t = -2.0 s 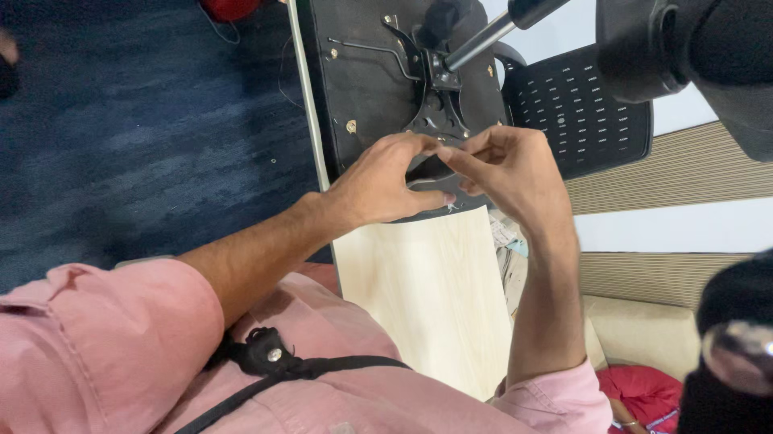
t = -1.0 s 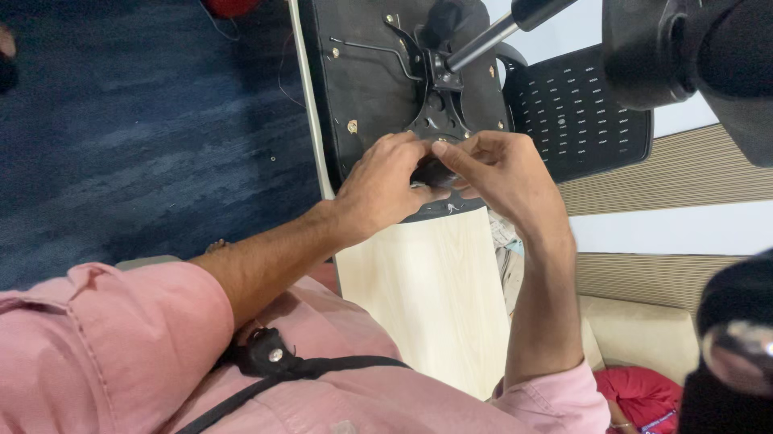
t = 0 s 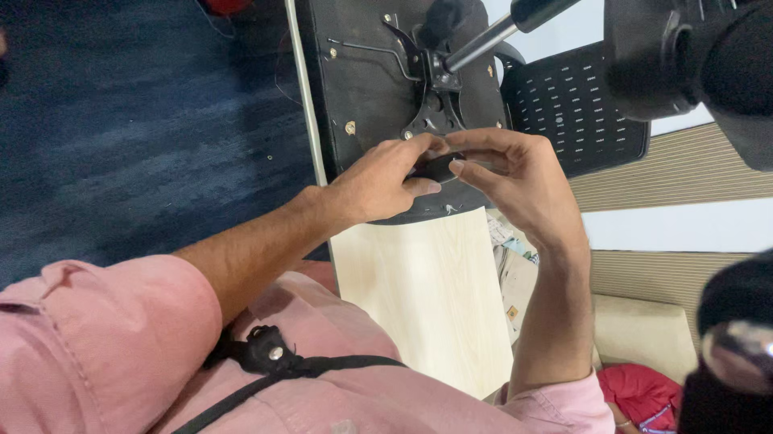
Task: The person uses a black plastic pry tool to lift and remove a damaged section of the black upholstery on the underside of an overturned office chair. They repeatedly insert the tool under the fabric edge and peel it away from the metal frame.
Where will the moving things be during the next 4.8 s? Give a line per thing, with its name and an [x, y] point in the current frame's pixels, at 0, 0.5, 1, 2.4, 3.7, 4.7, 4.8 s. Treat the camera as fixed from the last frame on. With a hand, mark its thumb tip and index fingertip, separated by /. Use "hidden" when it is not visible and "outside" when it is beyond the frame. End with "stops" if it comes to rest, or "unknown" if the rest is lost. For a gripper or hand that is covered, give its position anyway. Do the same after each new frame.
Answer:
black-handled screwdriver: [434, 168] [431, 166] [428, 161] [432, 150] [426, 164] [424, 192] [431, 194]
left hand: [443, 188]/[446, 145] [442, 190]/[444, 142] [439, 181]/[435, 154] [446, 179]/[435, 149] [375, 210]/[386, 191] [355, 223]/[374, 195] [352, 229]/[376, 193]
right hand: [452, 166]/[448, 142] [445, 174]/[440, 145] [442, 166]/[439, 140] [446, 131]/[460, 135] [385, 171]/[442, 170] [379, 177]/[412, 195] [388, 178]/[398, 190]

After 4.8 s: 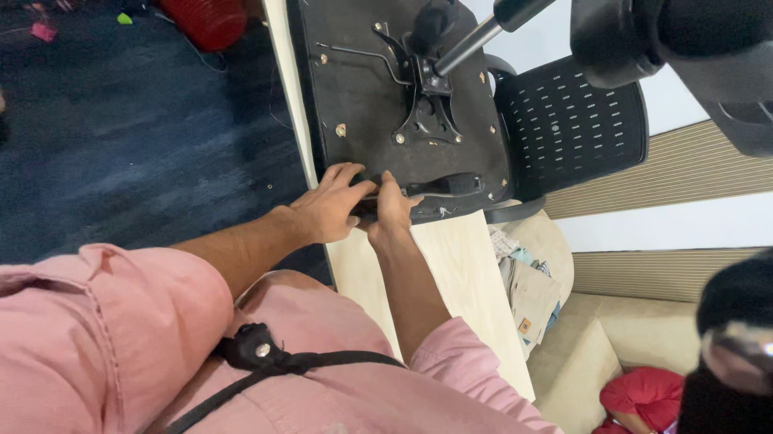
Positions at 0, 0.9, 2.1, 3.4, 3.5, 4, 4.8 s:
black-handled screwdriver: [430, 188] [425, 186] [419, 185] [403, 168] [400, 168] [403, 165] [408, 164]
left hand: [352, 223]/[373, 187] [343, 214]/[371, 176] [356, 194]/[362, 197] [362, 191]/[360, 187] [362, 193]/[359, 188] [374, 195]/[369, 177] [407, 183]/[397, 164]
right hand: [386, 173]/[398, 188] [373, 174]/[364, 179] [434, 178]/[436, 148] [416, 131]/[433, 160] [414, 142]/[436, 167] [414, 154]/[431, 141] [425, 171]/[418, 145]

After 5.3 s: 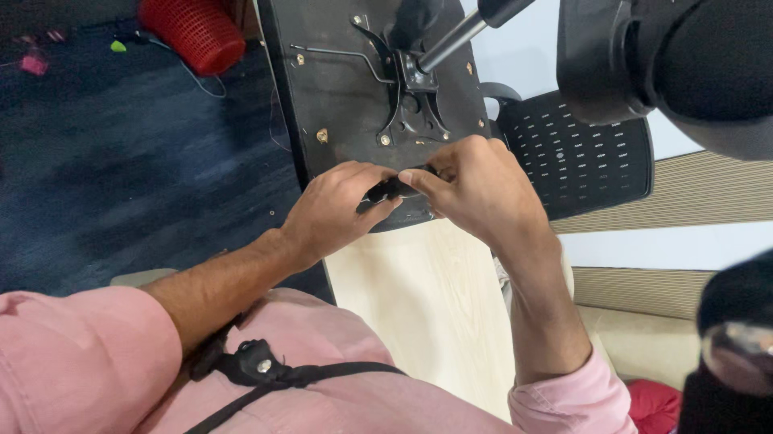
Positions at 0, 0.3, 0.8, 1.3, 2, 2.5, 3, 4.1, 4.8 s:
black-handled screwdriver: [391, 187] [394, 186] [403, 188] [396, 187] [391, 187] [395, 179] [399, 185] [409, 179] [411, 181]
left hand: [398, 203]/[393, 181] [396, 203]/[389, 181] [399, 203]/[394, 187] [396, 207]/[385, 199] [395, 202]/[392, 187] [400, 196]/[394, 180] [394, 201]/[390, 190] [385, 197]/[399, 165] [401, 204]/[408, 163]
right hand: [408, 174]/[424, 181] [405, 170]/[433, 196] [421, 198]/[422, 164] [403, 190]/[413, 168] [392, 158]/[407, 174] [413, 179]/[432, 163] [410, 161]/[431, 185] [421, 192]/[416, 157] [422, 190]/[423, 155]

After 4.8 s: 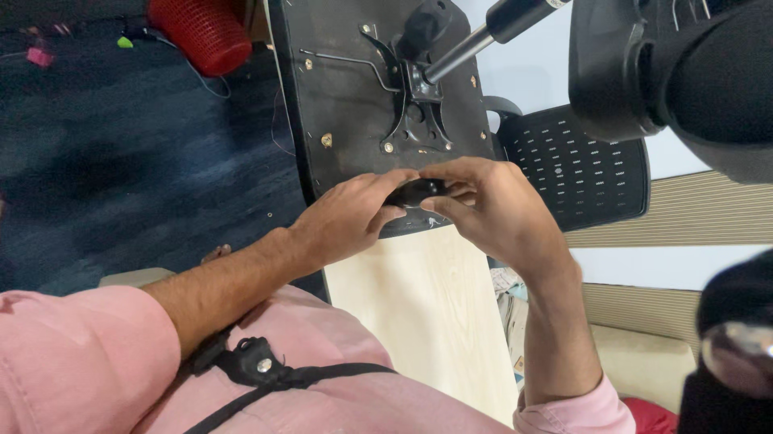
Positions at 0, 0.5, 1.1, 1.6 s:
right hand: [422, 203]/[425, 169] [414, 206]/[408, 176] [419, 196]/[423, 170] [414, 186]/[427, 178]

